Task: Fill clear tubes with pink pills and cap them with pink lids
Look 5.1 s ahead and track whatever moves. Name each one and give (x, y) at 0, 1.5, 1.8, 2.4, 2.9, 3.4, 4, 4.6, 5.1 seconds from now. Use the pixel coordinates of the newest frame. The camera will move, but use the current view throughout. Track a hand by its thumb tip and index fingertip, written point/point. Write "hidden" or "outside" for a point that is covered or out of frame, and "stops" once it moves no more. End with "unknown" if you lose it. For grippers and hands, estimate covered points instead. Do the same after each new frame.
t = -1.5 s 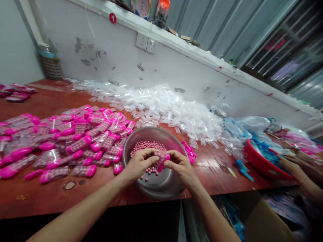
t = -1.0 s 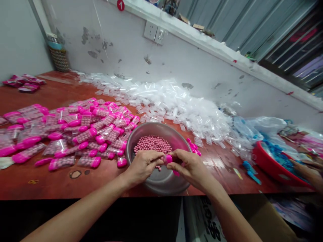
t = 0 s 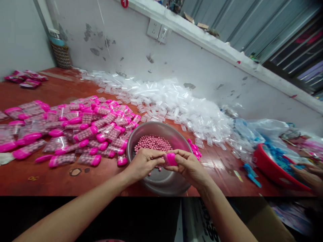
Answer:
clear tube for pink pills: (165, 160) (160, 156) stops
pink lid: (171, 159) (163, 148) (163, 149) (163, 146) (164, 148) (164, 149) (163, 149) (162, 148) (161, 146)
left hand: (166, 160)/(172, 156) (161, 151)/(164, 152) (160, 152)/(164, 154) (160, 149)/(163, 152) (161, 151)/(165, 156) (160, 150)/(163, 156) (161, 150)/(164, 157) (161, 150)/(163, 158) (160, 150)/(163, 153)
right hand: (174, 156)/(169, 153) (157, 159)/(163, 141) (157, 161)/(164, 141) (155, 159)/(163, 137) (170, 146)/(167, 141) (169, 150)/(165, 142) (169, 151)/(165, 143) (156, 157)/(162, 140) (156, 157)/(162, 140)

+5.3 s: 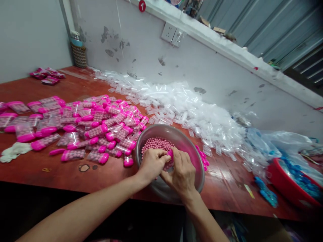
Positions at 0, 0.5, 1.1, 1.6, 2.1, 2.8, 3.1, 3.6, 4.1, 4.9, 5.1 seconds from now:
clear tube for pink pills: (168, 163) (167, 162) (173, 164) (173, 166) (168, 164) (171, 160) (173, 158) (176, 158) (174, 160) (176, 164) (175, 159)
pink lid: (170, 154) (170, 153) (177, 157) (177, 160) (172, 153) (174, 149) (176, 150) (181, 154) (178, 155) (179, 154) (180, 153)
left hand: (169, 156)/(169, 164) (169, 155)/(170, 162) (175, 159)/(181, 156) (174, 161)/(180, 158) (170, 154)/(173, 157) (177, 154)/(174, 153) (176, 153)/(173, 148) (178, 159)/(179, 154) (172, 159)/(179, 154) (181, 159)/(184, 160) (178, 156)/(179, 151)
right hand: (165, 163)/(171, 147) (164, 163)/(171, 146) (181, 159)/(177, 150) (180, 165)/(179, 159) (166, 163)/(175, 147) (163, 168)/(174, 142) (169, 164)/(176, 142) (187, 157)/(184, 147) (183, 163)/(184, 149) (173, 162)/(179, 147) (177, 160)/(180, 146)

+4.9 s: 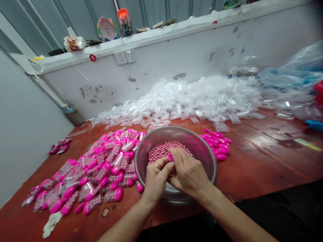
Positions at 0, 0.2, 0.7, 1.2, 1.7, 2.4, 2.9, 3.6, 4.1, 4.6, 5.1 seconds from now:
left hand: (174, 163)/(179, 160) (169, 161)/(172, 154) (169, 161)/(171, 154) (169, 163)/(169, 154) (171, 166)/(173, 158) (169, 169)/(171, 158) (168, 168)/(170, 159) (168, 160)/(169, 155) (120, 137)/(116, 132) (142, 157)/(143, 146) (145, 157)/(146, 149)
right hand: (170, 169)/(168, 150) (170, 165)/(167, 149) (177, 153)/(171, 148) (176, 163)/(172, 151) (176, 161)/(173, 154) (177, 163)/(168, 155) (173, 169)/(165, 156) (165, 176)/(167, 146) (208, 135)/(207, 130) (192, 120)/(195, 119) (189, 153)/(185, 148)

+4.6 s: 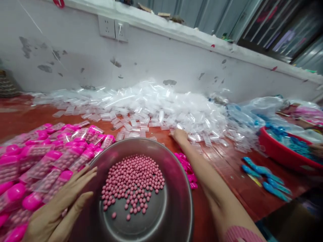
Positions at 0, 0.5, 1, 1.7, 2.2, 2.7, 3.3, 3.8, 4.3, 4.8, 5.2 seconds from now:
clear tube for pink pills: hidden (156, 184) (132, 205) (118, 207) (134, 228) (136, 221) (128, 201) (131, 214) (126, 230) outside (127, 216)
pink lid: hidden hidden hidden hidden hidden hidden hidden hidden (151, 195) (122, 234) (148, 199)
metal bowl of pink pills: (137, 198) (138, 205) (137, 210) (133, 214) stops
left hand: (87, 192)/(95, 173) (93, 194)/(100, 176) (87, 203)/(99, 186) (105, 213)/(116, 186) (131, 241)/(141, 222) (133, 237)/(142, 215) (128, 212)/(131, 188) (130, 209)/(135, 198) (132, 241)/(139, 222) outside (127, 223)/(135, 220)
right hand: (171, 134)/(175, 133) (163, 187)/(159, 176) (130, 211)/(136, 203) (114, 224)/(118, 197) (142, 240)/(139, 216) (142, 233)/(144, 215) (195, 194)/(189, 186) (201, 179)/(197, 173) (156, 219)/(150, 194) outside/(118, 221) (151, 217)/(142, 197)

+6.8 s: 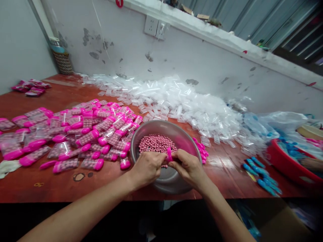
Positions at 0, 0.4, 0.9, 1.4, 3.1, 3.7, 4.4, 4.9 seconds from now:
pink lid: (170, 155) (172, 156) (168, 145) (165, 144) hidden hidden hidden hidden
clear tube for pink pills: hidden hidden hidden hidden hidden (176, 148) (166, 164) (152, 151)
left hand: (162, 162)/(168, 165) (169, 165)/(169, 171) (167, 151)/(169, 152) (167, 148)/(167, 152) (158, 153)/(159, 146) (178, 146)/(177, 140) (145, 150)/(140, 157) (144, 160)/(145, 166)
right hand: (171, 162)/(174, 164) (174, 164)/(168, 149) (161, 165)/(170, 139) (160, 155)/(166, 138) (206, 139)/(210, 139) (173, 157)/(171, 139) (168, 170)/(168, 164) (150, 155)/(150, 149)

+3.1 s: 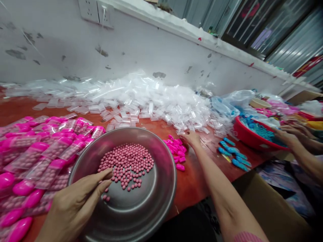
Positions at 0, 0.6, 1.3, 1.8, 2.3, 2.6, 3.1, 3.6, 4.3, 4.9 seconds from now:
clear tube for pink pills: hidden (124, 179) (136, 185) (113, 175) (114, 183) (119, 194) (116, 183) (119, 185) (113, 200) (113, 202)
pink lid: hidden hidden hidden hidden hidden hidden hidden hidden (115, 183) (120, 193)
metal bowl of pink pills: (123, 184) (123, 184) (124, 181) (115, 194) (120, 192) stops
left hand: (108, 187)/(112, 173) (121, 178)/(127, 162) (84, 192)/(83, 200) (69, 221)/(81, 225) (108, 195)/(121, 185) (114, 205)/(125, 196) (115, 186)/(120, 174) (118, 184)/(123, 172) (111, 206)/(124, 192) (111, 206)/(123, 205)
right hand: (181, 134)/(185, 132) (120, 196)/(117, 165) (139, 193)/(139, 183) (111, 182)/(111, 172) (112, 200)/(114, 173) (127, 198)/(118, 186) (169, 171)/(164, 166) (180, 171)/(178, 166) (122, 200)/(116, 186) (126, 209)/(115, 196)

